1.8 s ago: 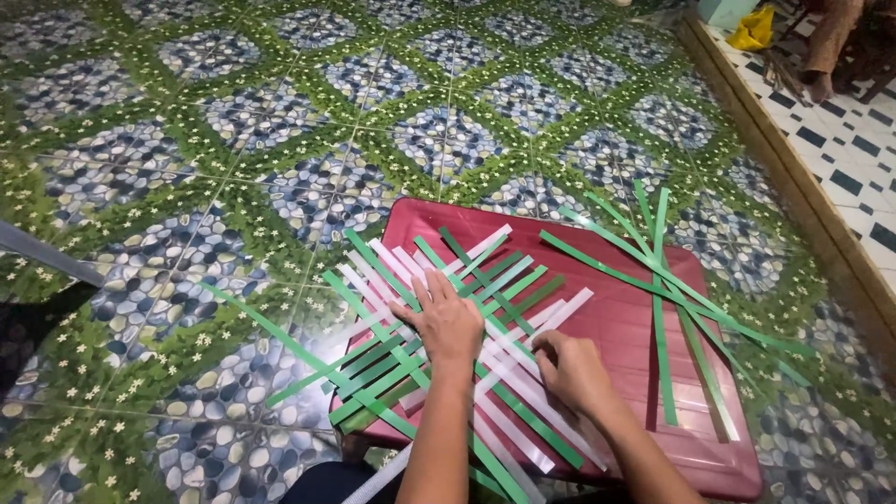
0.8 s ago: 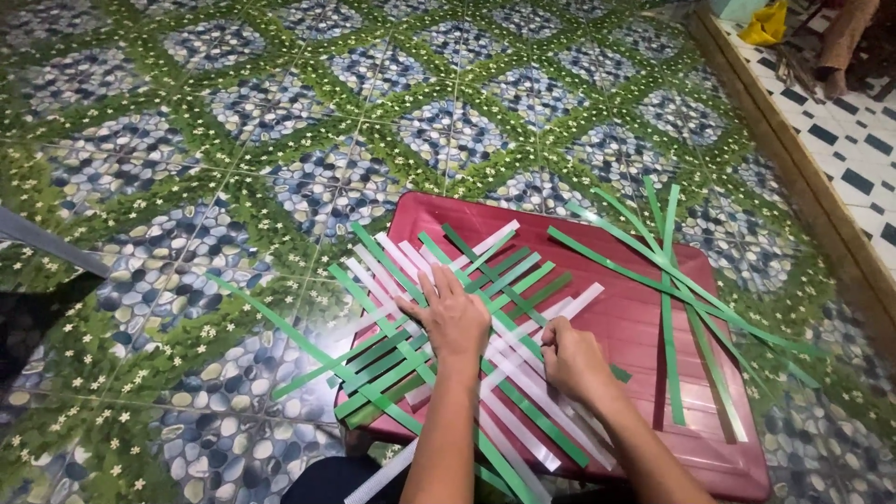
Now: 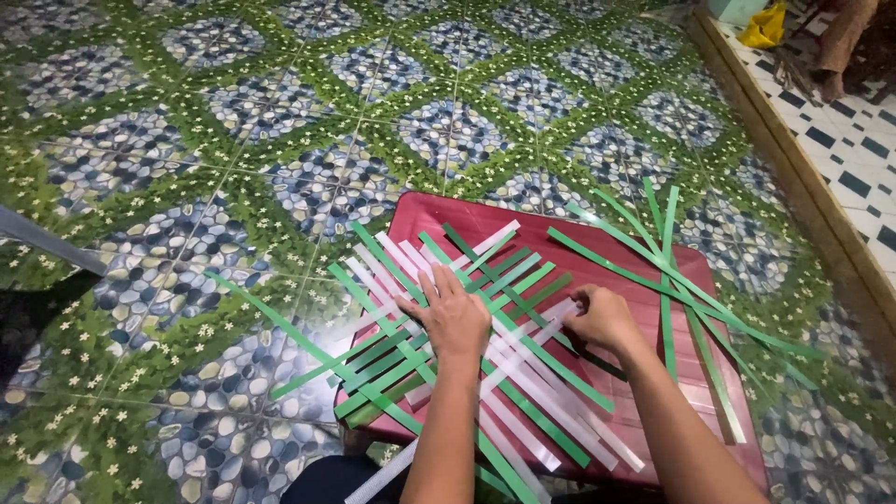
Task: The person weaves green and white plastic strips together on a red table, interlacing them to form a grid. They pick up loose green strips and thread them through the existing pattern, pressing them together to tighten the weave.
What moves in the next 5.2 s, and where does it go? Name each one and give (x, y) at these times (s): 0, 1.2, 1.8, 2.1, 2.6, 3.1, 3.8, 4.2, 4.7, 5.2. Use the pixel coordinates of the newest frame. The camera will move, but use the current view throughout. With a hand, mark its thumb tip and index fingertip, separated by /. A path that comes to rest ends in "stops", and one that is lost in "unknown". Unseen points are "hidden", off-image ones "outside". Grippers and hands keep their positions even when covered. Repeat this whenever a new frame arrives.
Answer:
right hand: (560, 323)/(571, 304) (546, 310)/(563, 294) (510, 315)/(515, 292) (500, 322)/(512, 290) (509, 319)/(509, 290) (492, 315)/(508, 293) (486, 304)/(506, 291) (481, 300)/(484, 299) (481, 296)/(485, 295) (530, 344)/(525, 330)

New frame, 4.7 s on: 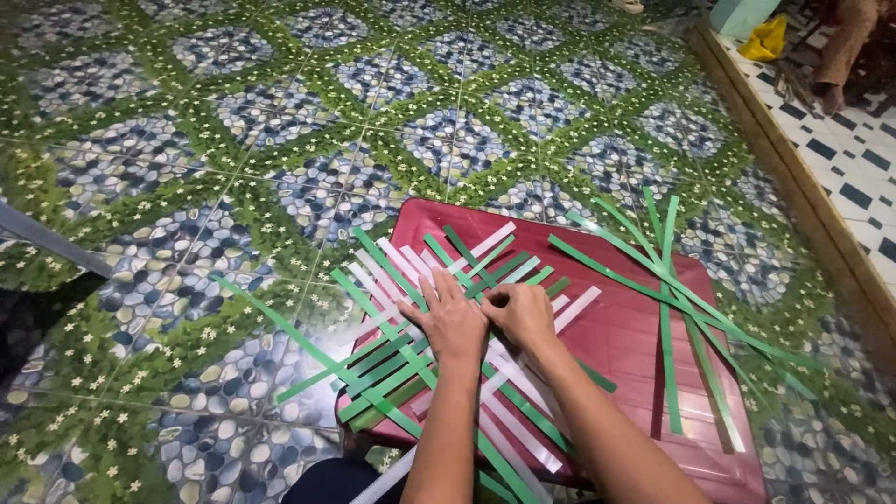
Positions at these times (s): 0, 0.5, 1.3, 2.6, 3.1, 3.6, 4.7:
right hand: (481, 303)/(485, 302) (530, 351)/(525, 336) (534, 352)/(528, 344) (514, 326)/(516, 323) (480, 300)/(492, 294) (522, 299)/(523, 283) (499, 294)/(495, 279)

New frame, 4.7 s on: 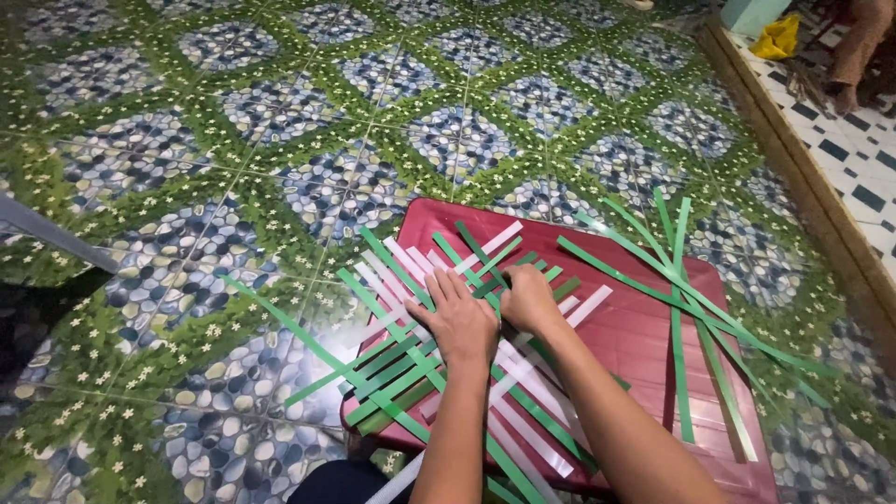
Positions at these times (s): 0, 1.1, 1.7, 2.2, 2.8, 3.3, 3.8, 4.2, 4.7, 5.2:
right hand: (505, 295)/(501, 280) (526, 313)/(520, 303) (518, 320)/(512, 305) (522, 321)/(512, 305) (555, 354)/(548, 335) (565, 366)/(551, 351) (565, 363)/(551, 355) (560, 382)/(557, 388) (562, 378)/(579, 402) (563, 384)/(575, 395)

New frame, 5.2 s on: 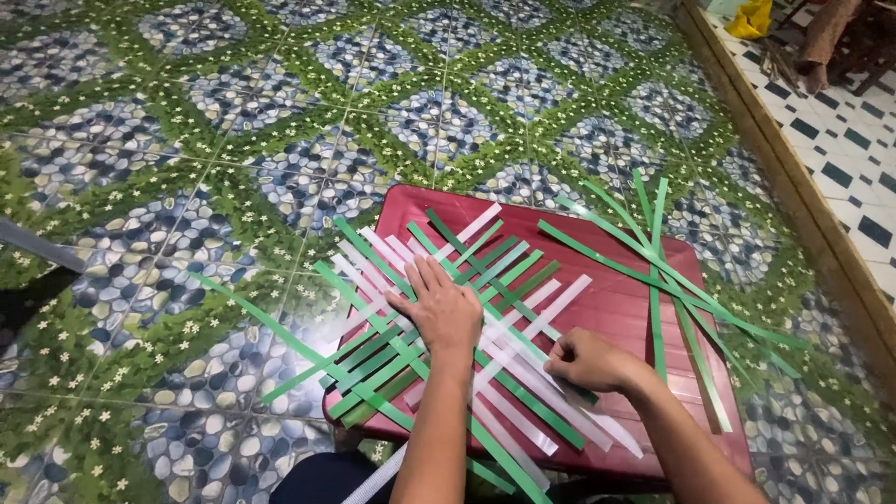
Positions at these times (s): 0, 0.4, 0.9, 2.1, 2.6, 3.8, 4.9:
right hand: (546, 367)/(558, 378) (545, 369)/(557, 371) (529, 379)/(524, 360) (508, 415)/(486, 378) (505, 398)/(504, 357) (508, 394)/(499, 346) (495, 376)/(470, 341)

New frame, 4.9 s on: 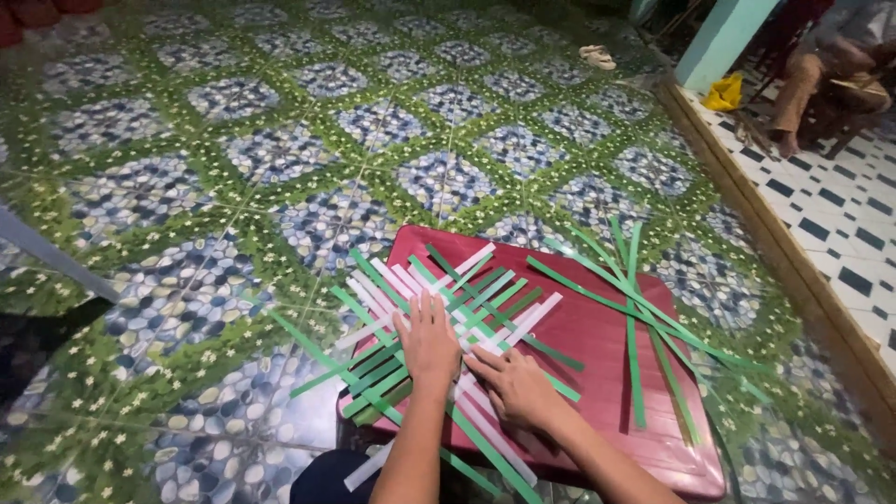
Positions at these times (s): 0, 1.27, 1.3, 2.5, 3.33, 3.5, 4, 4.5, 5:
right hand: (488, 389)/(466, 358) (481, 389)/(466, 360) (481, 389)/(466, 360) (483, 379)/(463, 350) (484, 367)/(482, 361) (487, 367)/(486, 366) (478, 359)/(483, 348) (494, 360)/(494, 352) (531, 344)/(525, 329)

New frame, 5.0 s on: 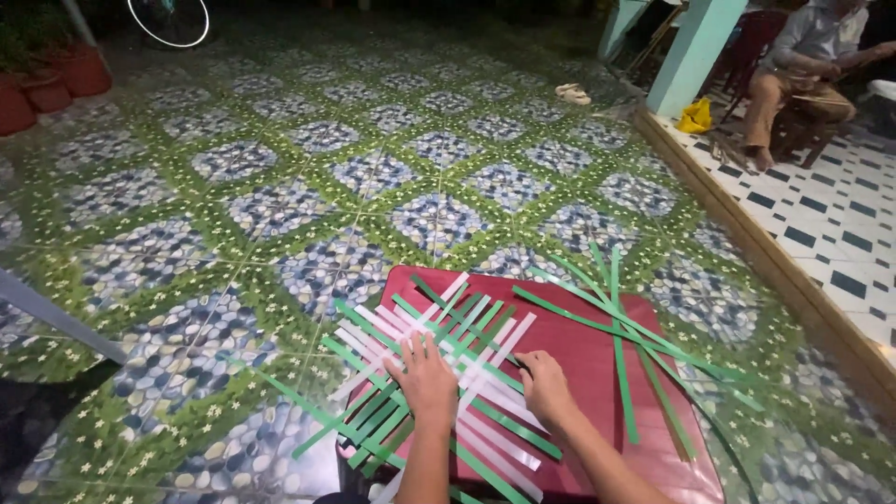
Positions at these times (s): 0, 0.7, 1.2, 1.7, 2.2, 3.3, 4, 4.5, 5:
green plastic strip: (617, 343) (617, 343) (617, 343) (617, 343) (620, 344) (679, 423) (754, 431) (785, 427) (688, 299)
left hand: (439, 359)/(426, 333) (440, 359)/(425, 334) (439, 359)/(425, 334) (440, 360)/(425, 335) (442, 362)/(426, 334) (499, 375)/(482, 347) (471, 486)/(474, 471) outside outside
right hand: (522, 370)/(516, 355) (521, 376)/(511, 364) (524, 379)/(514, 366) (529, 378)/(518, 362) (615, 377)/(627, 368) outside/(748, 486) (859, 467)/(867, 452) (879, 417)/(858, 389) (686, 324)/(677, 301)

